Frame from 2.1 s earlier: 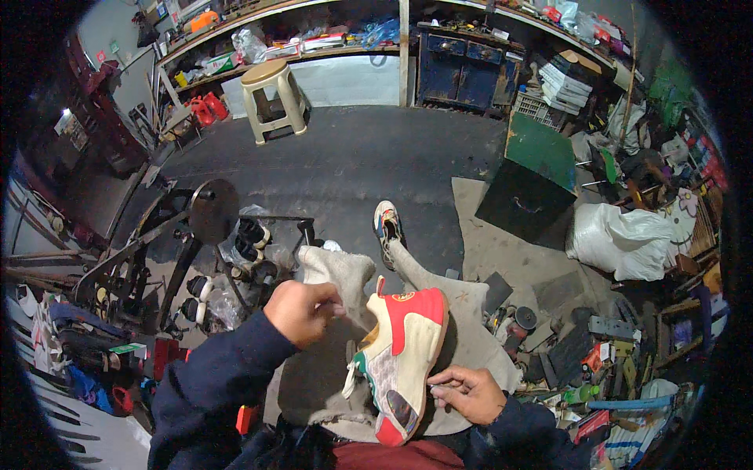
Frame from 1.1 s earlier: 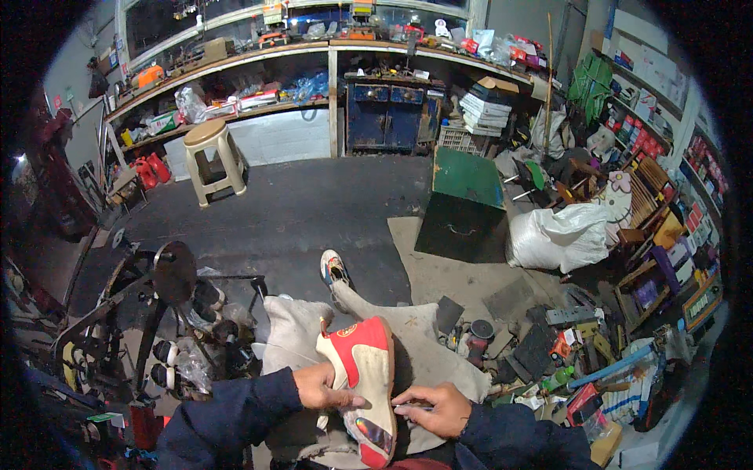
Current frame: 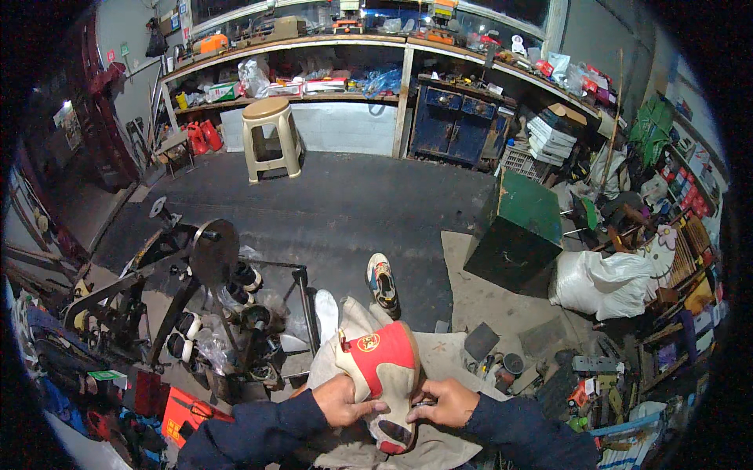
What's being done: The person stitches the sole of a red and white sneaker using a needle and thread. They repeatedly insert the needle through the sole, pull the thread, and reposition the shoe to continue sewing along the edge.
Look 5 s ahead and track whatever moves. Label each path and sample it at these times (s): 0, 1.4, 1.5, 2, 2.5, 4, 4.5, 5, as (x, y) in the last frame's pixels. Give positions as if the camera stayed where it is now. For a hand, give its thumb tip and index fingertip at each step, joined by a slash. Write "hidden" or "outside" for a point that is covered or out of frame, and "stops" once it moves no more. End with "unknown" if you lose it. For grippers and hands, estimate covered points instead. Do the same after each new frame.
red and white sneaker: (384, 378) (369, 379) (361, 381) (350, 374) (350, 372) (353, 372) (353, 370) (347, 375)
metal stitching awl: (424, 401) (426, 411) (413, 412) (407, 409) (407, 409) (426, 406) (411, 401) (401, 409)
tan thread: hidden (440, 396) (403, 397) (393, 400) (391, 406) (379, 403) (369, 405) (276, 367)
left hand: (386, 409)/(390, 385) (365, 403)/(366, 394) (356, 408)/(353, 392) (256, 362)/(271, 378) (327, 413)/(322, 417) (370, 404)/(370, 400) (367, 404)/(370, 399) (212, 306)/(225, 305)
right hand: (408, 418)/(414, 402) (405, 422)/(419, 418) (390, 427)/(408, 419) (380, 421)/(399, 408) (382, 420)/(400, 407) (413, 411)/(413, 409) (386, 406)/(393, 401) (370, 420)/(395, 413)

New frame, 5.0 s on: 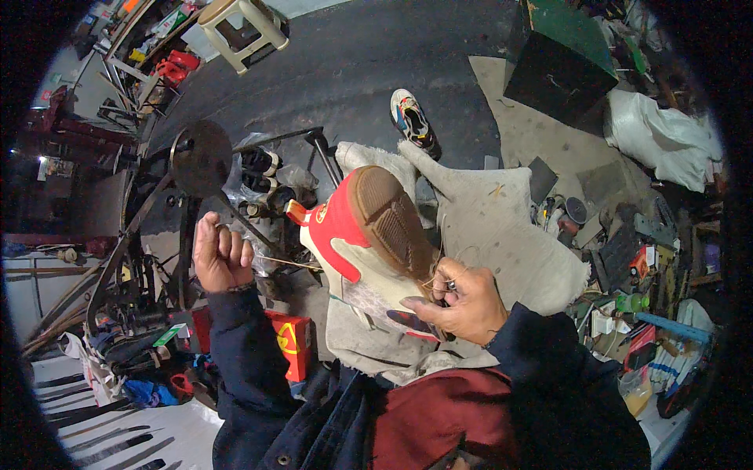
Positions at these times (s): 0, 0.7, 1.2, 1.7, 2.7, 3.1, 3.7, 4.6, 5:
red and white sneaker: (374, 249) (377, 247) (416, 246) (400, 264) (400, 276) (397, 274) (403, 273) (404, 264) (408, 262)
metal stitching awl: (449, 286) (447, 293) (476, 295) (476, 296) (499, 328) (478, 323) (482, 317) (477, 307) (477, 305)
tan thread: (287, 262) (270, 259) (485, 271) hidden hidden hidden hidden hidden hidden
left hand: (199, 222)/(214, 214) (219, 217)/(228, 219) (351, 260)/(352, 207) (406, 322)/(418, 300) (409, 320)/(413, 276) (414, 318)/(414, 274) (426, 329)/(430, 268) (430, 321)/(443, 298) (438, 314)/(447, 278)
right hand: (412, 305)/(441, 292) (411, 304)/(441, 297) (440, 307)/(465, 307) (444, 307)/(467, 306) (513, 335)/(499, 306) (496, 342)/(477, 314) (505, 332)/(477, 310) (480, 317)/(457, 305) (475, 312)/(469, 305)

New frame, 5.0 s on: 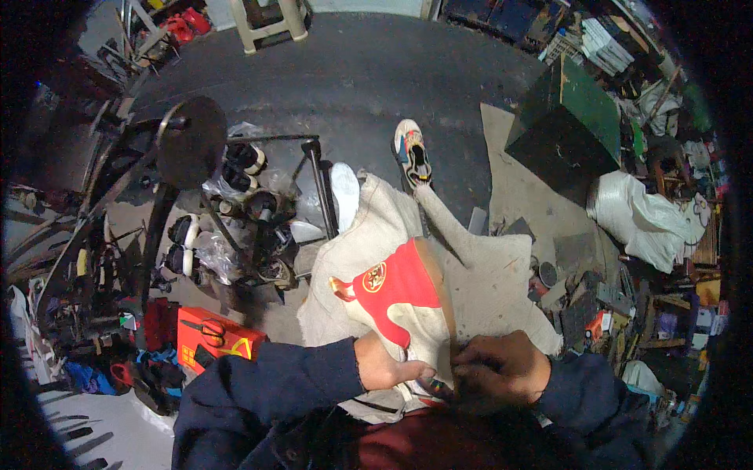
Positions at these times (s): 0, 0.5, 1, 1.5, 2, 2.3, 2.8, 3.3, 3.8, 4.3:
red and white sneaker: (405, 315) (415, 335) (420, 329) (421, 327) (433, 335) (427, 334) (426, 332) (431, 323) (415, 331) (415, 336)
metal stitching awl: (468, 367) (482, 367) (483, 360) (480, 362) (487, 359) (483, 360) (481, 363) (489, 349) (512, 368) (518, 363)
tan thread: hidden hidden hidden (361, 366) hidden hidden hidden hidden (489, 360) (482, 345)
left hand: (428, 369)/(442, 336) (368, 347)/(394, 334) (379, 352)/(392, 335) (334, 356)/(331, 360) (413, 391)/(408, 354) (428, 391)/(427, 359) (429, 368)/(428, 339) (428, 368)/(428, 341) (421, 365)/(425, 331) (419, 365)/(427, 327)
right hand: (465, 373)/(460, 366) (476, 376)/(466, 367) (473, 370)/(463, 360) (471, 373)/(461, 363) (477, 371)/(468, 362) (475, 370)/(468, 361) (477, 373)/(477, 362) (473, 370)/(492, 350) (520, 384)/(507, 329) (486, 381)/(501, 373)

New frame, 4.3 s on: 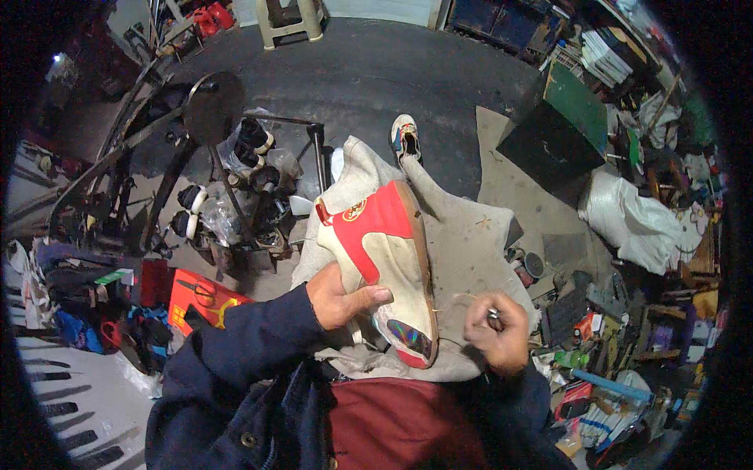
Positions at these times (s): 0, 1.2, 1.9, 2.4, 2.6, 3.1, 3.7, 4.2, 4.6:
red and white sneaker: (386, 268) (352, 259) (363, 262) (368, 262) (360, 265) (349, 260) (344, 267) (337, 272) (345, 262)
metal stitching awl: (492, 315) (421, 314) (437, 331) (462, 291) (450, 311) (418, 306) (414, 320) (401, 328) (418, 316)
tan thread: (456, 298) (385, 317) (368, 334) (379, 301) (384, 306) (370, 303) (249, 245) (234, 263) (466, 284)
left hand: (388, 294)/(398, 264) (377, 345)/(366, 335) (378, 306)/(377, 303) (380, 302)/(376, 300) (375, 303)/(375, 299) (345, 289)/(357, 289) (171, 188)/(183, 188) (184, 207)/(193, 212) (195, 205)/(190, 211)
right hand: (459, 332)/(475, 325) (394, 331)/(415, 313) (433, 332)/(434, 316) (453, 292)/(454, 273) (431, 314)/(431, 316) (381, 330)/(411, 313) (375, 338)/(407, 329) (373, 335)/(404, 329) (384, 326)/(414, 326)

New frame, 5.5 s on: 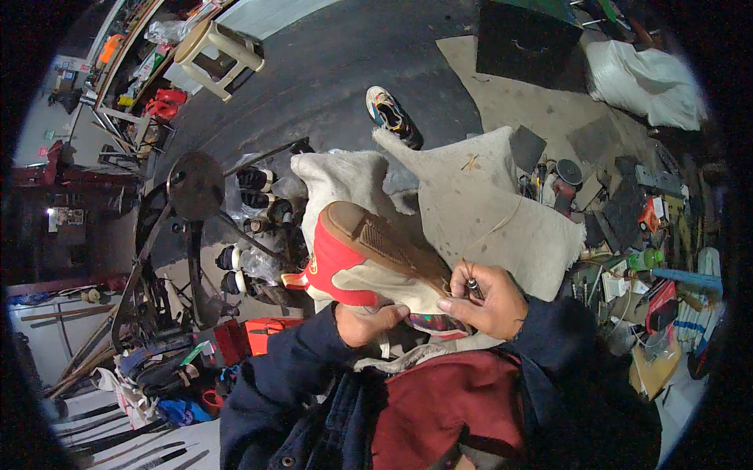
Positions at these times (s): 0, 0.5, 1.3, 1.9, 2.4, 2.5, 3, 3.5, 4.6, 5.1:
red and white sneaker: (379, 270) (381, 277) (382, 273) (387, 260) (385, 253) (386, 252) (379, 260) (399, 259) (404, 256) (419, 249)
metal stitching awl: (471, 283) (562, 228) (469, 311) (493, 289) (468, 298) (467, 297) (490, 283) (489, 280) stops
tan thread: (492, 235) (524, 249) (478, 280) hidden hidden hidden hidden hidden hidden (357, 295)
left hand: (405, 312)/(416, 279) (407, 317)/(414, 282) (411, 315)/(415, 284) (429, 307)/(436, 278) (424, 299)/(428, 279) (423, 298)/(426, 280) (397, 317)/(406, 283) (373, 287)/(395, 259) (385, 290)/(391, 274) (341, 292)/(346, 297)
right hand: (445, 304)/(462, 301) (552, 236)/(545, 212) (489, 330)/(466, 306) (491, 302)/(468, 298) (468, 304)/(451, 298) (462, 304)/(451, 298) (477, 297)/(469, 294) (480, 295)/(472, 288) (482, 291)/(470, 285) (487, 289)/(476, 283)

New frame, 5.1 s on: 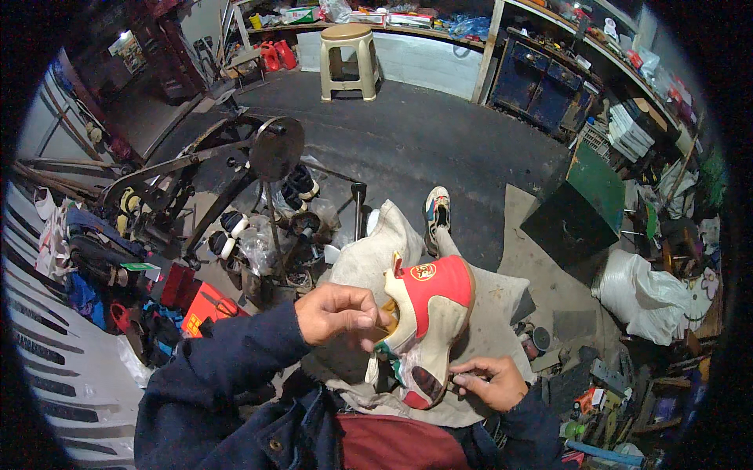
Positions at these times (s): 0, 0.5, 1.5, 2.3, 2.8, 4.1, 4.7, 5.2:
red and white sneaker: (426, 327) (433, 326) (413, 327) (425, 326) (424, 323) (406, 310) (408, 311) (414, 308)
metal stitching awl: (468, 375) (469, 377) (464, 374) (462, 373) (505, 378) (481, 358) (462, 363) (459, 366)
tan thread: (384, 329) hidden hidden hidden (473, 377) (471, 336) (326, 299) (445, 361)
left hand: (372, 320)/(369, 326) (397, 332)/(391, 322) (412, 375)/(421, 360) (416, 362)/(417, 350) (417, 353)/(423, 334) (365, 333)/(357, 322) (219, 228)/(231, 257) (428, 373)/(432, 363)
right hand: (459, 380)/(452, 373) (460, 384)/(453, 374) (452, 380)/(449, 372) (446, 388)/(463, 372) (486, 386)/(502, 373) (437, 376)/(470, 364) (422, 374)/(456, 358) (441, 371)/(455, 362)

